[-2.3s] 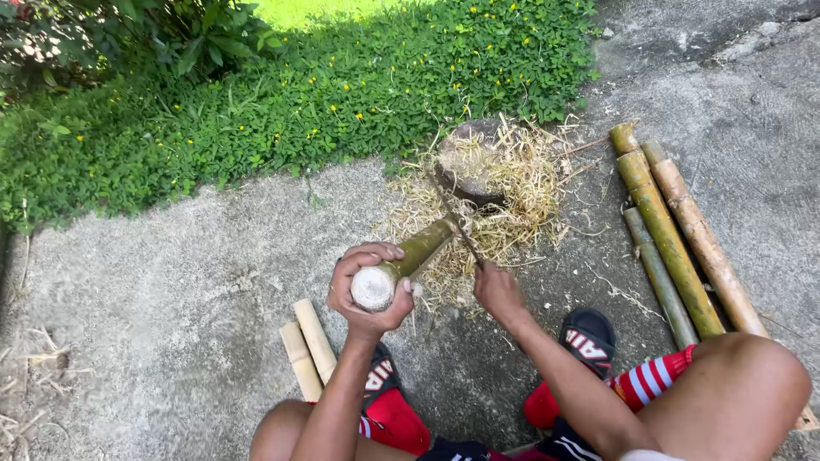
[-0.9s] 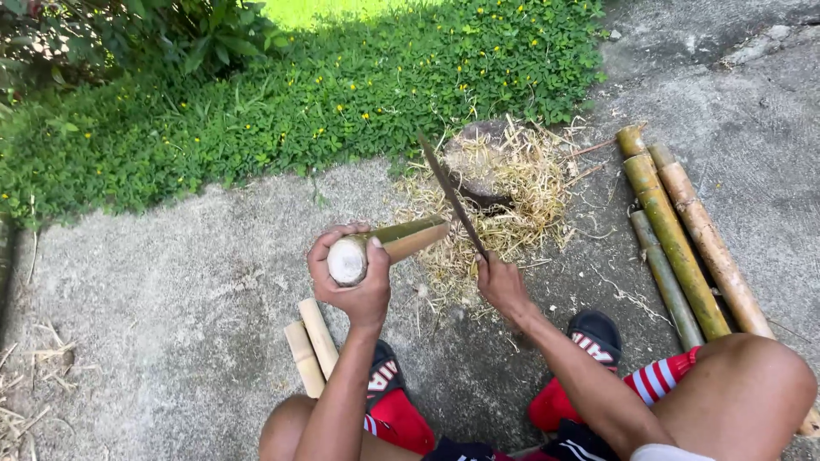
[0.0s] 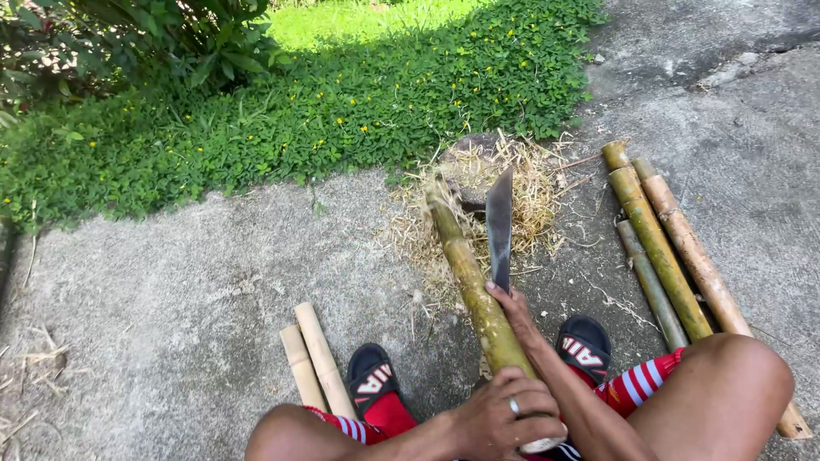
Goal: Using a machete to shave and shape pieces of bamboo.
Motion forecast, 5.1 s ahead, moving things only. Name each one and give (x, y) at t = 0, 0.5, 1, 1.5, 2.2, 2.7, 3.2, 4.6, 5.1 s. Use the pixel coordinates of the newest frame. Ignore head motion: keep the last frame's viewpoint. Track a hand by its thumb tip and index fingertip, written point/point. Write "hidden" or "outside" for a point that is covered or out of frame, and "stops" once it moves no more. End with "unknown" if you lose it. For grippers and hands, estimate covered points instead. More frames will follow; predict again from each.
green bamboo tube: (484, 314) (426, 231) (407, 217) (398, 248) (398, 263) (404, 264) (408, 263) (514, 248) (440, 235)
machete: (500, 243) (474, 229) (496, 239) (420, 250) (444, 260) (427, 253) (427, 254) (682, 199) (505, 198)
left hand: (546, 458)/(549, 414) (440, 252)/(431, 223) (434, 232)/(423, 217) (367, 248)/(342, 220) (386, 272)/(351, 245) (379, 286)/(353, 249) (389, 278)/(357, 245) (411, 240)/(416, 239) (452, 257)/(409, 211)
right hand: (490, 288)/(484, 294) (485, 297)/(474, 293) (508, 306)/(497, 306) (459, 313)/(457, 309) (475, 316)/(484, 314) (461, 310)/(461, 318) (464, 315)/(464, 318) (569, 277)/(578, 243) (477, 272)/(483, 243)

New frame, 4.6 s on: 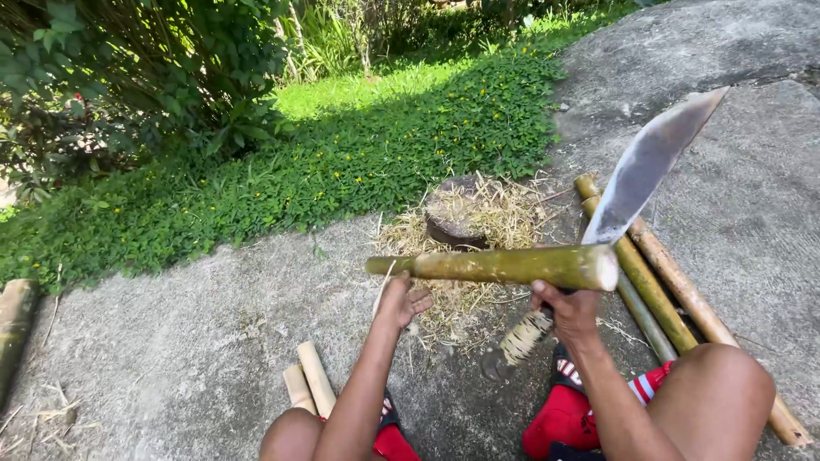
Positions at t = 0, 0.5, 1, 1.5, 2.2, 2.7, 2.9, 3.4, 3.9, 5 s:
green bamboo tube: (493, 266) (418, 256) (365, 270) (385, 278) (397, 278) (392, 281) stops
machete: (621, 205) (477, 220) (433, 268) (363, 281) (364, 281) (359, 281) (380, 276) (423, 270) (334, 282) (331, 284)
left hand: (402, 269)/(409, 269) (431, 275)/(389, 237) (341, 266)/(316, 251) (351, 298)/(322, 282) (364, 298)/(334, 289) (362, 302)/(333, 291) (361, 299)/(333, 288) (353, 308)/(326, 292) (359, 304)/(328, 294) (349, 310)/(317, 301)
right hand: (535, 283)/(543, 254) (458, 289)/(463, 263) (459, 319)/(458, 319) (412, 328)/(409, 311) (418, 326)/(421, 322) (418, 330)/(420, 322) (429, 320)/(430, 326) (454, 301)/(457, 325) (406, 336)/(405, 323) (402, 338)/(401, 322)

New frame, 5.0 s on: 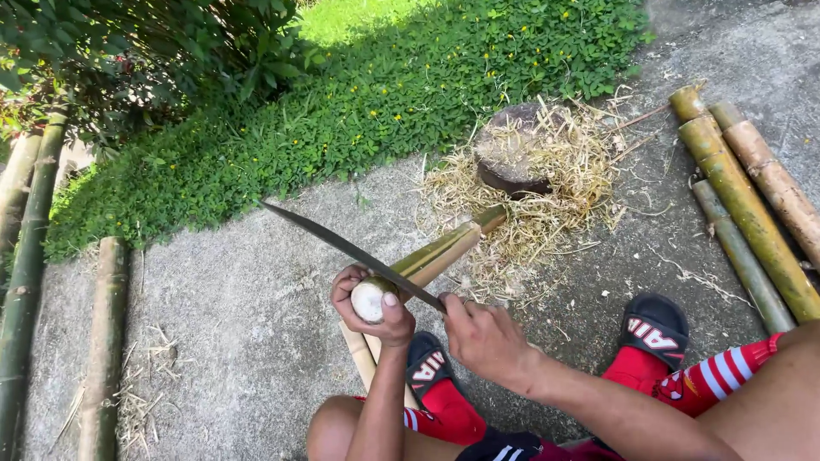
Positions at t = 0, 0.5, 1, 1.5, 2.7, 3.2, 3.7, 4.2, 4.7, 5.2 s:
machete: (369, 261) (399, 252) (403, 241) (434, 235) (372, 269) (406, 241) (454, 220) (373, 257) (384, 258) (438, 240)
left hand: (387, 298)/(354, 283) (382, 292)/(352, 281) (380, 288)/(350, 278) (371, 292)/(342, 279) (388, 295)/(358, 281) (361, 286)/(338, 274) (371, 287)/(347, 275) (402, 283)/(373, 275) stops
right hand: (450, 319)/(448, 301) (464, 303)/(464, 298) (462, 290)/(466, 289) (479, 278)/(480, 286) (452, 323)/(452, 311) (465, 285)/(468, 285) (501, 270)/(497, 266) (452, 313)/(454, 297) (459, 311)/(460, 298) (490, 298)/(489, 295)

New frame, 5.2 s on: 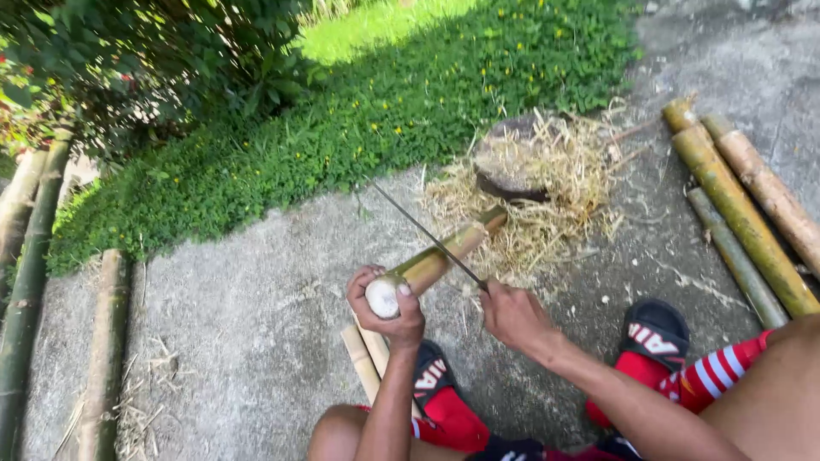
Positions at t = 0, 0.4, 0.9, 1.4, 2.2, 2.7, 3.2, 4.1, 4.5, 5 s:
green bamboo tube: (436, 260) (436, 257) (441, 260) (432, 256) (429, 255) (432, 262) (428, 261) (419, 257) (432, 251) (444, 256)
machete: (438, 243) (414, 246) (402, 266) (425, 250) (462, 245) (413, 256) (427, 245) (477, 232) (478, 214) (406, 264)
left hand: (400, 284)/(374, 276) (402, 287)/(373, 280) (402, 284)/(374, 276) (398, 278)/(373, 273) (392, 281)/(368, 275) (390, 284)/(365, 277) (383, 281)/(356, 273) (373, 273)/(341, 266) (390, 275)/(362, 258) (414, 279)/(384, 267)
right hand: (491, 300)/(489, 297) (470, 299)/(472, 298) (461, 315)/(465, 308) (477, 300)/(481, 303) (496, 289)/(496, 285) (475, 299)/(477, 300) (479, 285)/(483, 292) (507, 274)/(505, 280) (511, 285)/(506, 295) (475, 324)/(469, 298)

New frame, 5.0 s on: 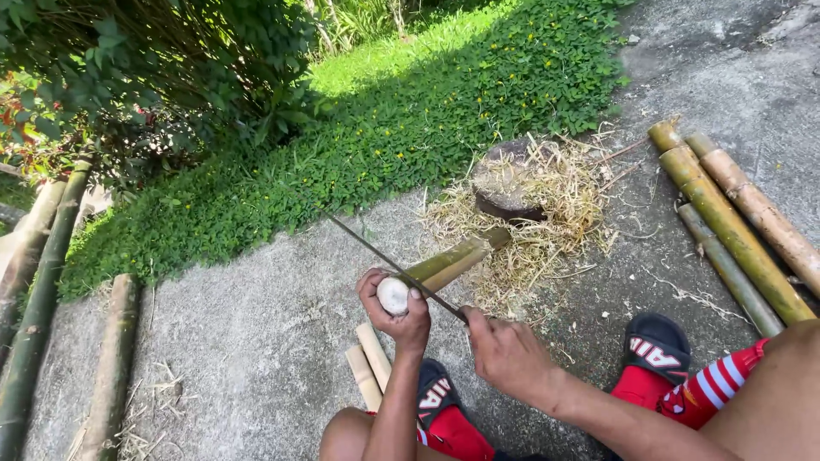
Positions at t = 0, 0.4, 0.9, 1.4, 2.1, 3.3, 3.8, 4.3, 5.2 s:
machete: (407, 275) (393, 263) (403, 266) (432, 263) (428, 261) (421, 262) (414, 262) (482, 254) (468, 253)
left hand: (415, 290)/(386, 279) (411, 286)/(382, 278) (411, 290)/(385, 281) (403, 283)/(374, 274) (395, 284)/(369, 276) stops
right hand: (474, 332)/(468, 307) (474, 329)/(470, 311) (483, 322)/(481, 314) (490, 308)/(487, 307) (495, 303)/(494, 306) (486, 309)/(476, 300) (481, 316)/(476, 306) (525, 298)/(519, 284) (512, 298)/(507, 297)

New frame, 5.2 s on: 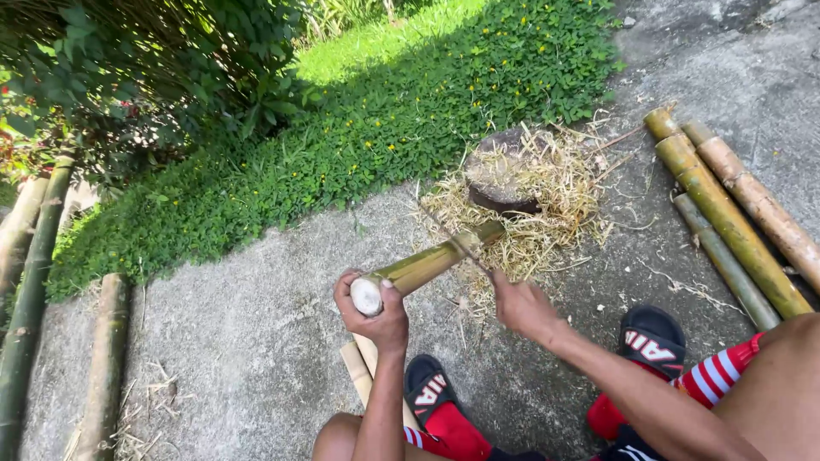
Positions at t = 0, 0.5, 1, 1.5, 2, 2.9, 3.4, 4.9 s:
machete: (461, 247) (438, 249) (449, 245) (398, 264) (477, 245) (480, 250) (403, 259) (476, 244)
left hand: (385, 283)/(357, 275) (385, 286)/(356, 281) (377, 279)/(350, 276) (375, 282)/(349, 279) (370, 284)/(345, 280) (367, 285)/(342, 283) (367, 278)/(342, 278) (358, 280)/(334, 281)
right hand: (506, 293)/(500, 291) (491, 299)/(486, 296) (502, 298)/(494, 297) (466, 318)/(462, 300) (522, 284)/(518, 281) (519, 289)/(516, 294) (462, 310)/(458, 300) (518, 293)/(514, 294)

